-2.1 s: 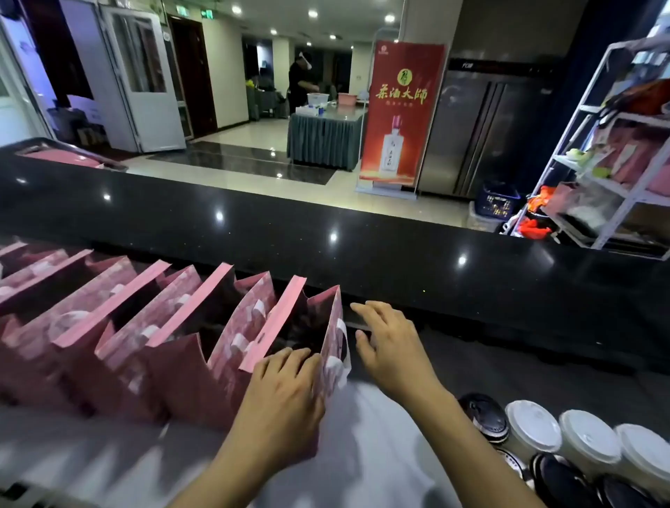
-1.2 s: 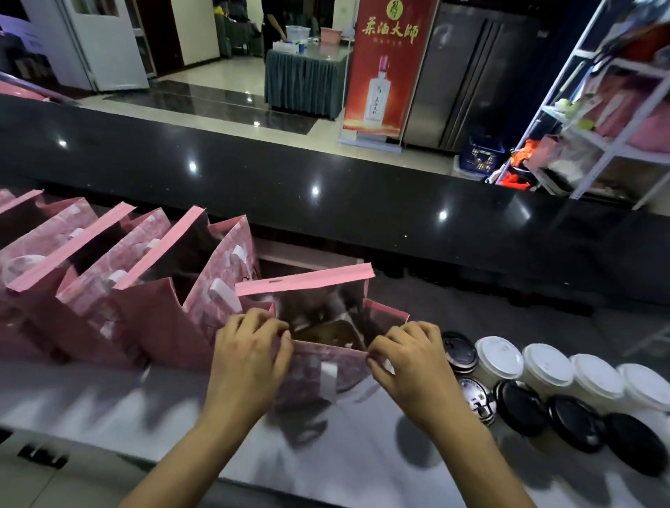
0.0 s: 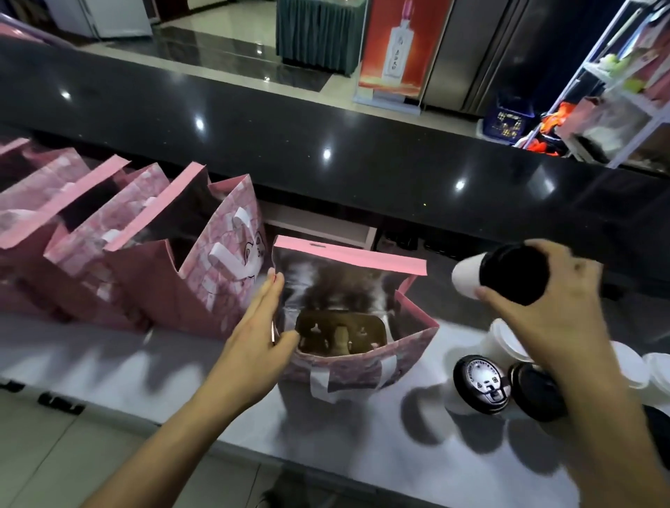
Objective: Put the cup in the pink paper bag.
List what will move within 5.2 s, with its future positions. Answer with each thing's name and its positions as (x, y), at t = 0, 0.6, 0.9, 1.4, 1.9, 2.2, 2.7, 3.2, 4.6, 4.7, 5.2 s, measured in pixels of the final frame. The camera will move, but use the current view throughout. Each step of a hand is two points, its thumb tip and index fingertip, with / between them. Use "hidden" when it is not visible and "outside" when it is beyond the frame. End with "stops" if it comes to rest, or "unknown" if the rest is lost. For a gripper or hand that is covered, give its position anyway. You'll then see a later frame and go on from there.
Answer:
pink paper bag with white handles: (351, 325) (366, 316) (370, 320) (370, 321) (356, 322) (356, 324) (362, 325) (351, 326) (367, 320) (370, 323) (393, 334)
paper cup with black lid: (502, 274) (330, 305) (324, 296) (306, 310) (315, 320) stops
paper cup with black lid: (477, 385) (477, 385) (477, 385) (477, 385) (477, 385) (477, 385) (479, 368) (371, 317) (364, 337) (369, 336) (407, 343)
left hand: (290, 328)/(282, 271) (310, 326)/(303, 256) (305, 326)/(301, 254) (310, 326)/(303, 255) (305, 333)/(301, 261) (304, 340)/(302, 268) (305, 345)/(304, 269) (311, 344)/(305, 266) (314, 335)/(311, 260) (321, 337)/(317, 261) (363, 320)/(368, 286)
right hand: (479, 294)/(525, 244) (326, 331)/(336, 273) (327, 320)/(337, 281) (314, 340)/(321, 300) (326, 310)/(333, 278) (483, 350)/(478, 334) (464, 386)/(491, 349) (355, 348)/(379, 276) (367, 349)/(375, 314) (378, 344)/(381, 317) (408, 325)/(409, 305)

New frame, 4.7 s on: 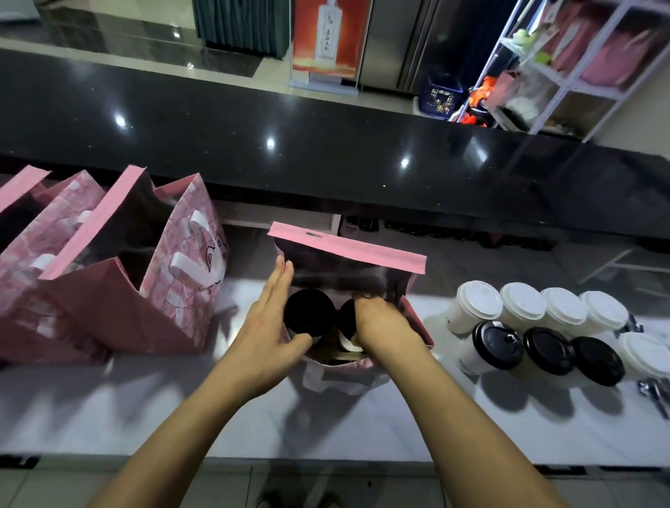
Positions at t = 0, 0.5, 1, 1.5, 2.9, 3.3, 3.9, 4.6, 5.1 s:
pink paper bag with white handles: (348, 309) (370, 315) (353, 302) (353, 302) (353, 302) (353, 302) (353, 302) (373, 310) (388, 301)
paper cup with black lid: (351, 322) (390, 314) stops
wrapped black straws: hidden hidden hidden hidden (669, 363) outside outside (421, 285) hidden
left hand: (309, 332)/(292, 257) (346, 308)/(345, 274) (438, 383)/(446, 347) (622, 499)/(610, 466) outside/(660, 379) outside/(668, 377) (642, 368)/(628, 339) (365, 303)/(350, 293) (372, 313)/(345, 264)
right hand: (361, 328)/(359, 302) (388, 305)/(386, 286) (495, 363)/(497, 333) (669, 487)/(660, 449) (666, 376)/(665, 378) outside outside (446, 285)/(437, 282) (396, 274)/(386, 268)

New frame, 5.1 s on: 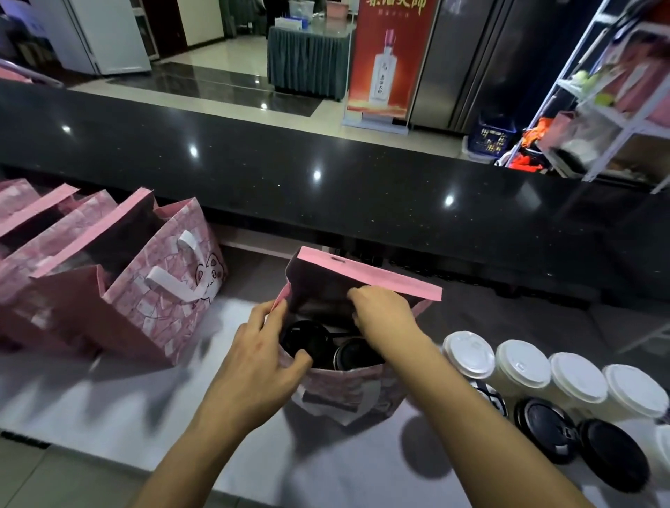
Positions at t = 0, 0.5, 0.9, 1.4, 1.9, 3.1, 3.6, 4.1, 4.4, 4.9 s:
left hand: (304, 350)/(294, 295) (378, 350)/(380, 327) (539, 412)/(538, 387) outside outside outside outside outside outside outside
right hand: (363, 312)/(356, 305) (431, 330)/(422, 313) (596, 403)/(587, 378) outside outside outside outside outside outside outside

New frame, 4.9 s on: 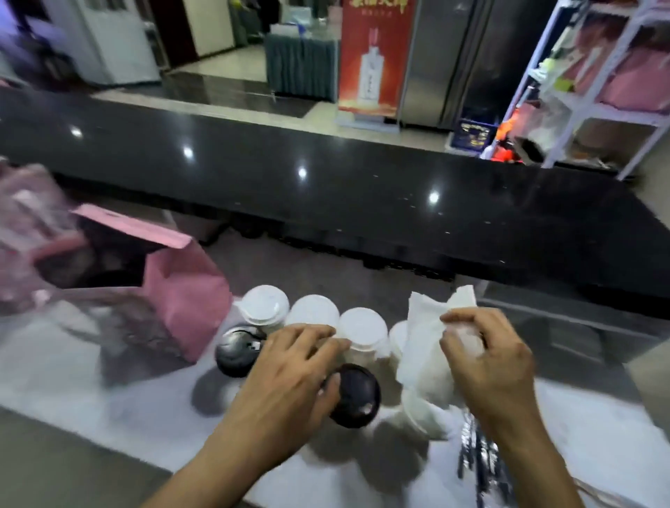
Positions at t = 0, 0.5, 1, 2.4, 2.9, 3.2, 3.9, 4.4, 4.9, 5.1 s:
pink paper bag with white handles: (136, 288) (136, 288) (131, 283) (150, 288) (152, 295) (146, 295) (135, 303) (131, 304) (112, 268) (103, 243)
white tissue: (434, 340) (153, 245) (63, 244) hidden hidden hidden hidden hidden hidden hidden
left hand: (333, 379)/(344, 348) (84, 316)/(104, 286) (24, 258)/(64, 252) (83, 259)/(85, 247) (89, 264)/(79, 245) (83, 265)/(84, 251) (86, 264)/(86, 259) (59, 256)/(67, 252) (47, 234)/(40, 201) (41, 265)/(49, 223)
right hand: (450, 334)/(443, 322) (175, 251)/(159, 233) (91, 254)/(85, 251) (160, 277)/(154, 260) (185, 278)/(172, 241) (166, 269)/(174, 265) (141, 266)/(158, 268) (171, 277)/(165, 270) (136, 252)/(137, 246) (131, 229)/(134, 219)

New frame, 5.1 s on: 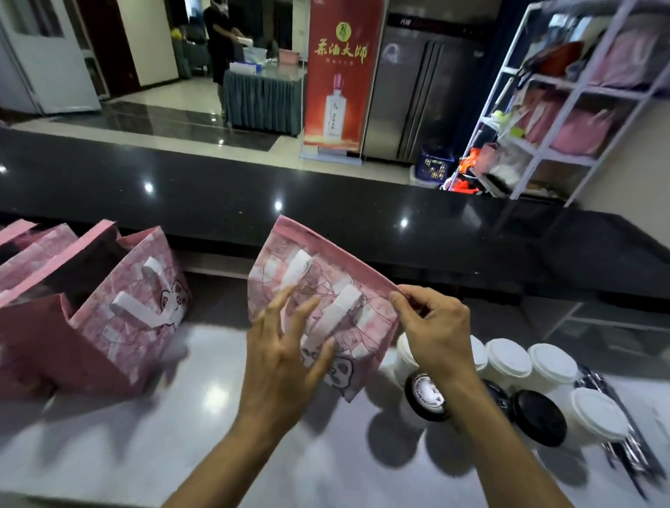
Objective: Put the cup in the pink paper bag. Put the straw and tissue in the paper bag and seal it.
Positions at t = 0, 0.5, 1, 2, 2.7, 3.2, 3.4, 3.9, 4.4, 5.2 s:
pink paper bag with white handles: (322, 309) (458, 284) (597, 289) (623, 238) (628, 218) stops
left hand: (336, 340)/(314, 297) (549, 395)/(551, 315) (653, 341)/(662, 291) outside outside (632, 327)/(608, 306) (603, 356)/(578, 332) (447, 470)/(426, 431) (255, 484)/(234, 449) (91, 328)/(72, 291)
right hand: (393, 295)/(391, 286) (628, 310)/(618, 298) outside outside outside (646, 316)/(640, 292) (610, 339)/(601, 313) (466, 420)/(452, 388) (284, 408)/(267, 380) (111, 256)/(115, 248)

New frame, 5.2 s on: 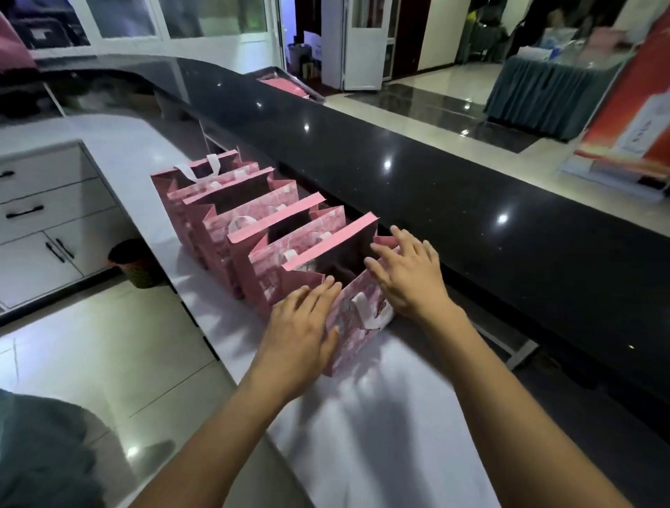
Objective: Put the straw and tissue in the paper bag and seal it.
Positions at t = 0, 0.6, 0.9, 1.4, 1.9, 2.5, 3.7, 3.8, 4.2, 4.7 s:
pink paper bag with white handles: (340, 293) (361, 328) (391, 340) (494, 430) (513, 455) (523, 471) (530, 482) (524, 474) (525, 475) (532, 486)
paper cup with black lid: outside outside outside outside outside outside (470, 436) (487, 458) stops
left hand: (335, 327)/(335, 284) (300, 316)/(298, 314) (324, 337)/(324, 294) (435, 399)/(450, 344) (488, 454)/(509, 390) (485, 475)/(500, 384) (479, 482)/(490, 378) (481, 483)/(491, 380) (479, 479)/(493, 384) (493, 495)/(503, 382)
right hand: (370, 259)/(373, 248) (425, 315)/(424, 307) (474, 376)/(468, 362) outside outside outside (471, 458)/(495, 405) (514, 465)/(522, 433) outside outside

